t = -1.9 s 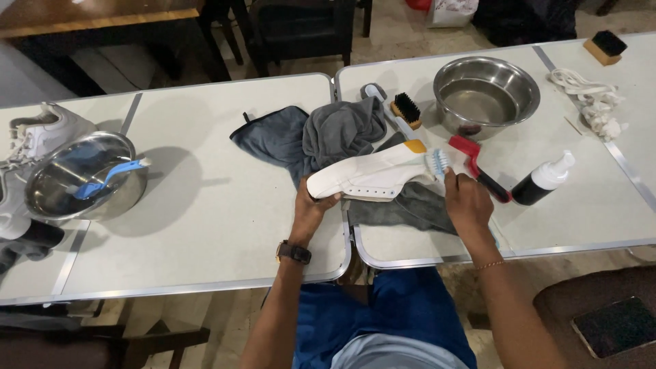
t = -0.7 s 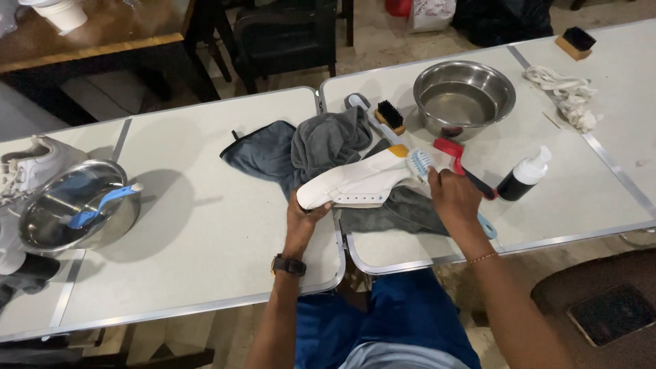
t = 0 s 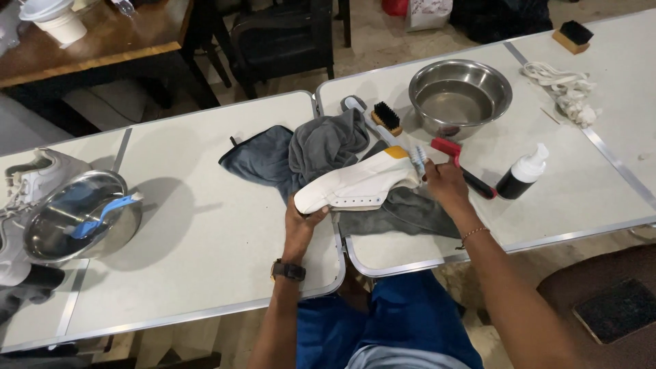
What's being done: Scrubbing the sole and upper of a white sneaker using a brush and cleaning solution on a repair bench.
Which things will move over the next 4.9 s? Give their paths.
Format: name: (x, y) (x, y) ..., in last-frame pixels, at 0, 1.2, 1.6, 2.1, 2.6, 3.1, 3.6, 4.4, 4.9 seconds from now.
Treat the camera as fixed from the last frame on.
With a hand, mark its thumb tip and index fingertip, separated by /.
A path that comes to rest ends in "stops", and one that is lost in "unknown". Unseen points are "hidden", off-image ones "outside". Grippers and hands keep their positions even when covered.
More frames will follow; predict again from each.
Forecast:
white sneaker with yellow heel patch: (356, 182) (355, 185) (357, 185) (363, 195) (372, 212) (371, 211) (365, 202) stops
light blue scrub brush with white bristles: (437, 186) (443, 192) (441, 197) (457, 199) (461, 201) (454, 207) (452, 199) (449, 209) (445, 211)
left hand: (327, 208)/(308, 192) (317, 194)/(288, 188) (319, 184)/(309, 194) (334, 227)/(307, 200) (352, 263)/(317, 224) (351, 263)/(312, 222) (338, 246)/(308, 205) (335, 249)/(302, 211) (335, 247)/(302, 210)
right hand: (427, 160)/(426, 180) (432, 188)/(432, 175) (437, 192)/(432, 181) (456, 203)/(453, 188) (452, 196)/(452, 184) (433, 204)/(432, 192) (441, 199)/(436, 185) (433, 198)/(438, 189) (427, 198)/(431, 192)

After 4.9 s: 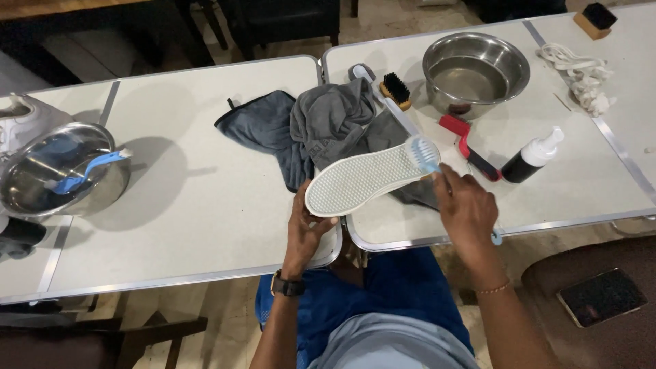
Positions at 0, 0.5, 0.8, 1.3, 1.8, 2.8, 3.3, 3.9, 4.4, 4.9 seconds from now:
light blue scrub brush with white bristles: (454, 191) (415, 198) (449, 187) (461, 174) (441, 177) (408, 166) (451, 157) (442, 157) (396, 167) (375, 171)
right hand: (437, 176)/(440, 170) (390, 196)/(392, 181) (425, 184)/(428, 173) (438, 173)/(439, 168) (417, 180)/(422, 174) (385, 171)/(389, 170) (430, 156)/(439, 159) (414, 154)/(430, 158) (367, 168)/(384, 169) (348, 174)/(362, 173)

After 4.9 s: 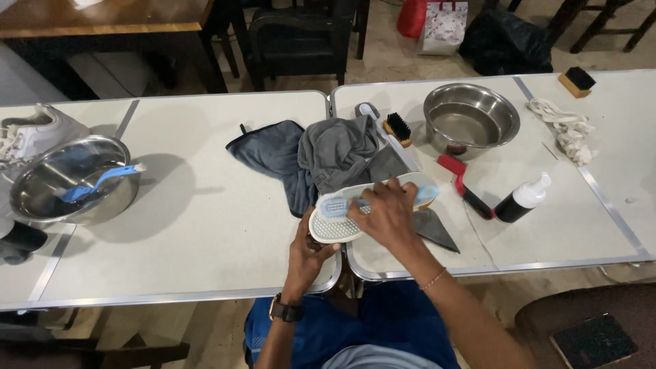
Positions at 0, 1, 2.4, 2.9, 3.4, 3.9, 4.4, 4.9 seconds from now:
light blue scrub brush with white bristles: (378, 200) (398, 188) (386, 202) (379, 209) (391, 197) (371, 206) (374, 205) (365, 205)
right hand: (353, 201)/(365, 201) (373, 187)/(388, 193) (354, 200)/(374, 202) (343, 214)/(363, 205) (360, 196)/(381, 163) (336, 208)/(350, 190) (338, 205)/(350, 187) (331, 205)/(343, 186)

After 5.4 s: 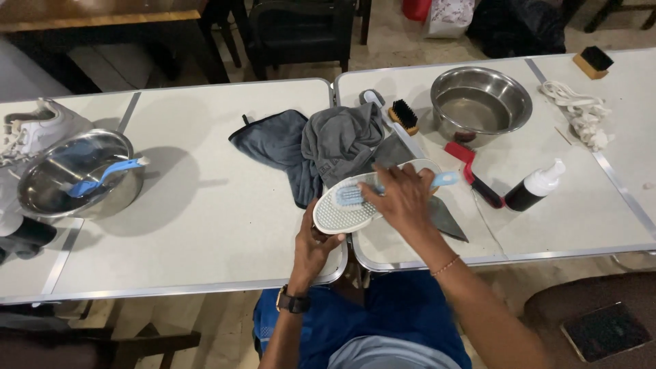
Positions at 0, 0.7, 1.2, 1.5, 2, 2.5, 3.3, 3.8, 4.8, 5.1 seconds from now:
light blue scrub brush with white bristles: (396, 188) (387, 193) (384, 195) (427, 184) (408, 189) (394, 198) (414, 191) (408, 195) (386, 199) (388, 195)
right hand: (361, 186)/(377, 169) (353, 192)/(366, 177) (350, 193)/(364, 178) (391, 177)/(409, 164) (373, 186)/(388, 171) (360, 197)/(371, 179) (378, 185)/(394, 170) (372, 190)/(388, 175) (353, 196)/(365, 182) (355, 191)/(367, 176)

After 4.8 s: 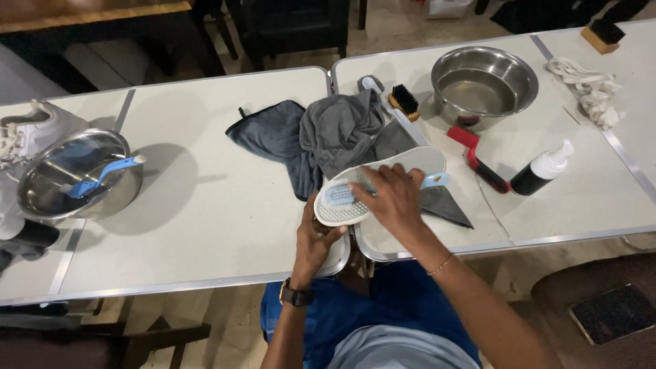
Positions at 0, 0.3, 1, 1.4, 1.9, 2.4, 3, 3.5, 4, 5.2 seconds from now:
light blue scrub brush with white bristles: (385, 188) (387, 183) (395, 189) (382, 194) (393, 193) (366, 195) (380, 191) (389, 186) (403, 183) (390, 192)
right hand: (351, 186)/(363, 171) (353, 181)/(364, 165) (358, 187)/(370, 171) (344, 192)/(356, 179) (354, 190)/(367, 177) (331, 194)/(341, 179) (345, 189)/(355, 176) (351, 185)/(364, 170) (368, 180)/(380, 166) (353, 190)/(366, 178)

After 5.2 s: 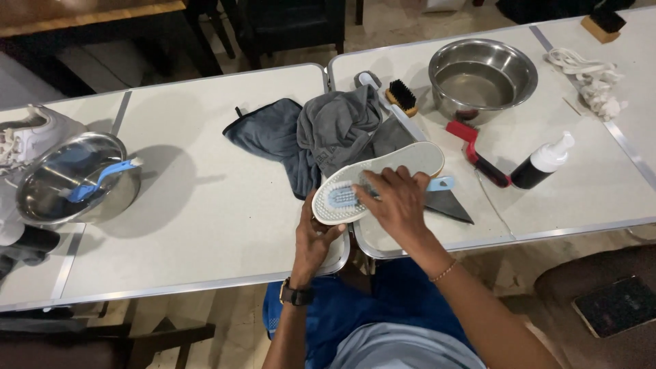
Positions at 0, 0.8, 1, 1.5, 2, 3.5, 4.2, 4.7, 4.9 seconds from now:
light blue scrub brush with white bristles: (390, 190) (416, 179) (405, 187) (413, 179) (423, 174) (429, 165) (431, 154) (406, 164) (446, 157)
right hand: (352, 188)/(365, 175) (380, 173)/(394, 161) (368, 184)/(381, 171) (379, 172)/(389, 160) (391, 168)/(400, 158) (389, 159)/(415, 169) (396, 153)/(420, 157) (367, 161)/(393, 168) (411, 151)/(434, 159)

